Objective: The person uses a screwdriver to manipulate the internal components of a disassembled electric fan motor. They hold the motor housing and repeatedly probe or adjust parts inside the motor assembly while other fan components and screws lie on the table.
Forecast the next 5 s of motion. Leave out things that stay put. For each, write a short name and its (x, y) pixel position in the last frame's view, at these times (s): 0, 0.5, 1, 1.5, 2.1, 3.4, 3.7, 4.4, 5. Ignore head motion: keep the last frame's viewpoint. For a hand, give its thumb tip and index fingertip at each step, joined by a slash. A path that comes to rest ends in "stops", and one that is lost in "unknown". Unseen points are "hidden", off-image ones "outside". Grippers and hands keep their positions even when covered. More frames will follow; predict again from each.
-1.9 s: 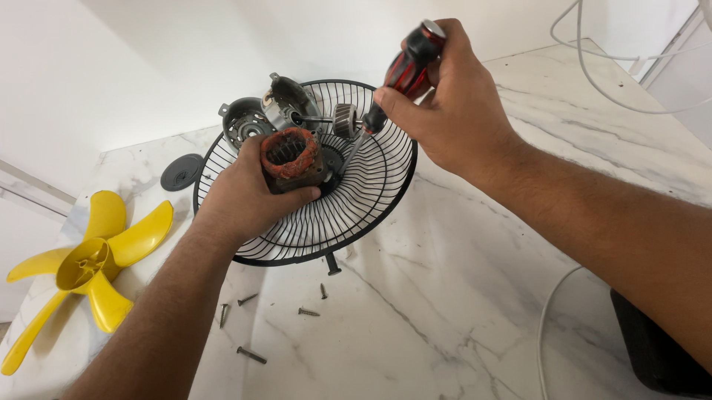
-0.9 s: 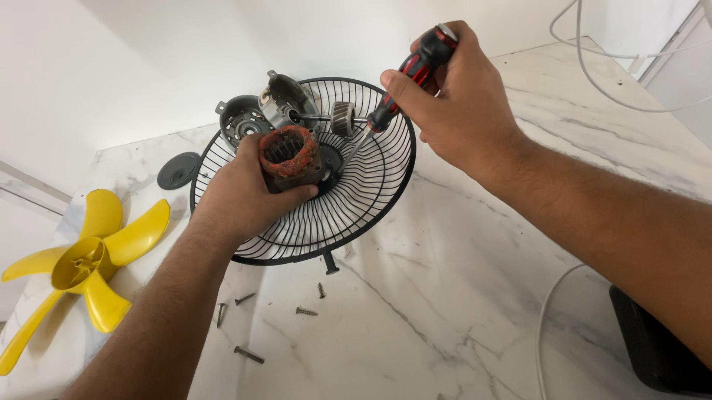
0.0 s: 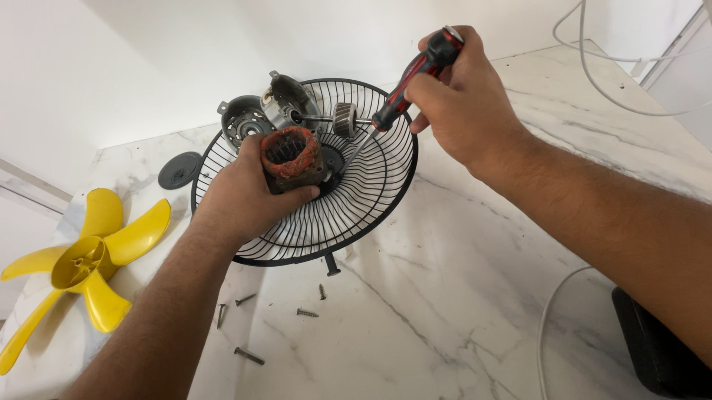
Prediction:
right hand: (409, 77)/(423, 41) (402, 89)/(435, 67) (403, 70)/(431, 65) (411, 82)/(431, 61) (397, 85)/(419, 53) (407, 81)/(439, 57) (406, 84)/(429, 55) (402, 86)/(424, 53) (409, 76)/(429, 57)

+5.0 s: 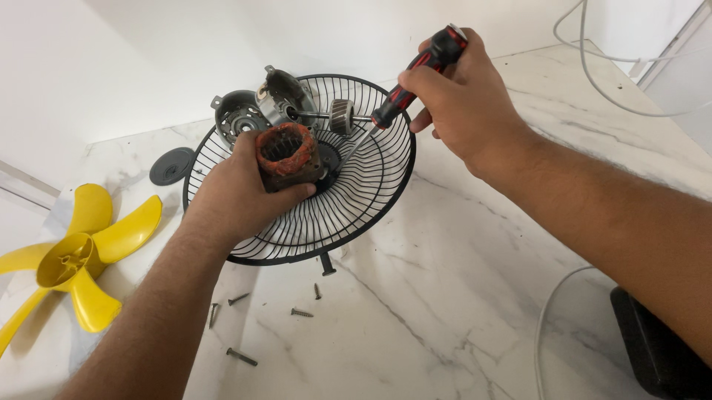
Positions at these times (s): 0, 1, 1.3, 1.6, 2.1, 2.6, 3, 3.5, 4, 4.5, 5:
red and black screwdriver: (400, 96) (392, 94) (394, 99) (395, 98) (392, 98) (391, 95) (394, 100) (389, 106) stops
left hand: (311, 194)/(263, 146) (307, 193)/(262, 142) (307, 193)/(262, 143) (307, 190)/(261, 142) (309, 188)/(265, 140) (312, 191)/(267, 145) (304, 193)/(269, 138) (286, 196)/(261, 137) (283, 198)/(253, 131) stops
right hand: (406, 74)/(427, 55) (401, 83)/(410, 54) (404, 84)/(415, 53) (399, 82)/(418, 70) (392, 87)/(411, 62) (387, 84)/(408, 60) (391, 88)/(410, 69) (385, 93)/(404, 70) (398, 98)/(413, 74) (388, 92)/(406, 65) (394, 94)/(414, 72)

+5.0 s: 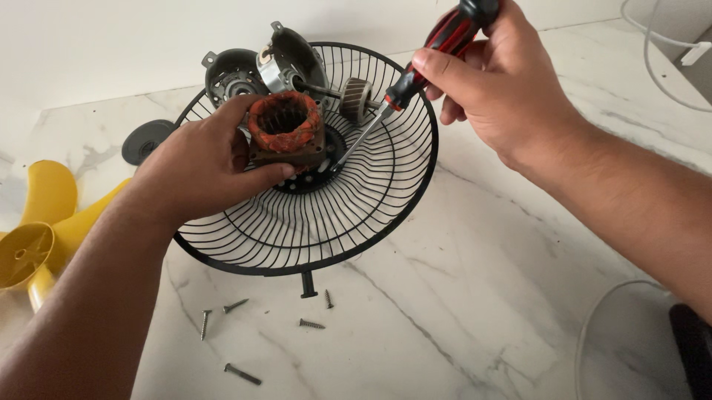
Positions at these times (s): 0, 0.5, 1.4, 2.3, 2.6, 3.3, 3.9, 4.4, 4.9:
red and black screwdriver: (414, 79) (414, 77) (409, 75) (405, 73) (403, 72) (407, 71) (414, 72) (391, 61) (408, 62)
right hand: (423, 57)/(447, 33) (423, 50)/(442, 33) (429, 62)/(439, 25) (425, 38)/(431, 32) (416, 42)/(437, 22) (421, 40)/(435, 30) (434, 41)/(446, 29) (400, 14)/(407, 7) (431, 32)/(433, 23)

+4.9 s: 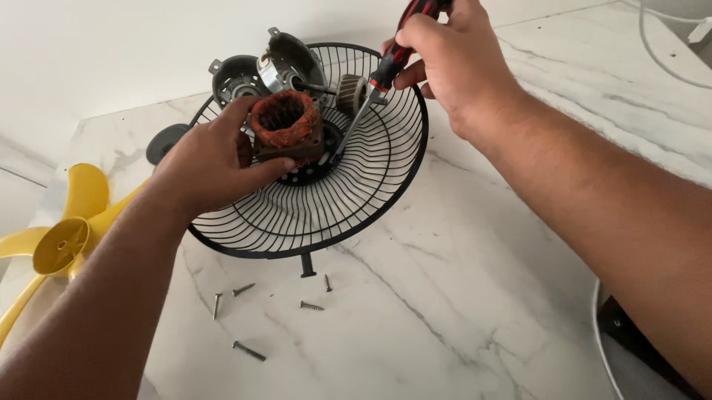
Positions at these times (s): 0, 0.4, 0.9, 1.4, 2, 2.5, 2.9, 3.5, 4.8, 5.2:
right hand: (410, 34)/(413, 26) (390, 35)/(408, 10) (392, 32)/outside (395, 37)/(421, 9) (395, 36)/(423, 9) (399, 42)/(421, 8) (395, 37)/(425, 9) (392, 35)/(422, 1) (412, 45)/outside (415, 47)/outside

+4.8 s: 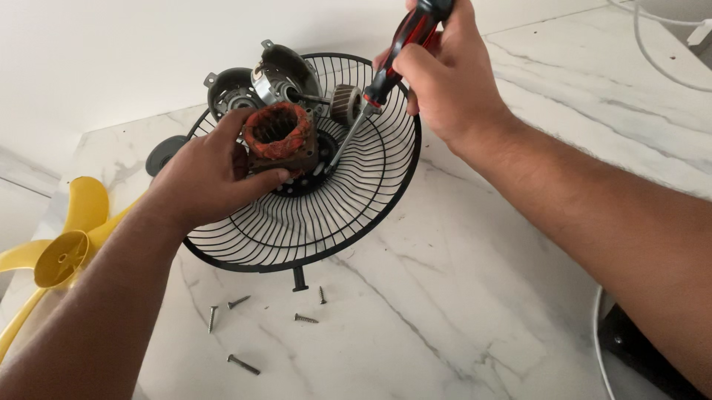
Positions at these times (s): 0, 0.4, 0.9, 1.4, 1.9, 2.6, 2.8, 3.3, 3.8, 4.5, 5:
red and black screwdriver: (386, 78) (382, 81) (376, 77) (380, 76) (379, 77) (383, 79) (384, 80) (379, 81) (378, 62) (393, 58) (385, 63)
right hand: (403, 55)/(418, 2) (406, 57)/outside (390, 55)/(401, 3) (393, 60)/(404, 18) (381, 59)/(402, 32) (379, 57)/(396, 29) (396, 62)/(400, 17) (394, 68)/(398, 18) (381, 60)/(406, 22) (390, 31)/outside (385, 51)/outside

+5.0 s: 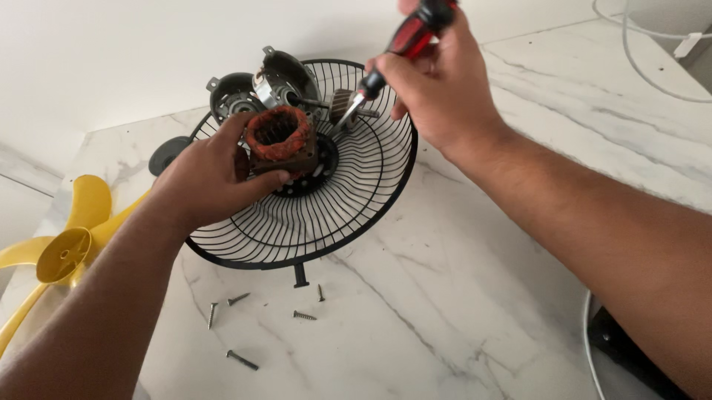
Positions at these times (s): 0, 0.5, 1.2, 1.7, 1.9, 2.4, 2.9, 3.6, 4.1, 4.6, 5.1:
right hand: (386, 54)/(406, 5) (384, 43)/(413, 11) (376, 58)/(411, 21) (381, 64)/(414, 19) (376, 63)/(406, 8) (378, 62)/(410, 16) (388, 71)/(404, 23) (383, 64)/(401, 26) (392, 65)/(404, 27) (384, 69)/(404, 24) (377, 58)/(403, 34)

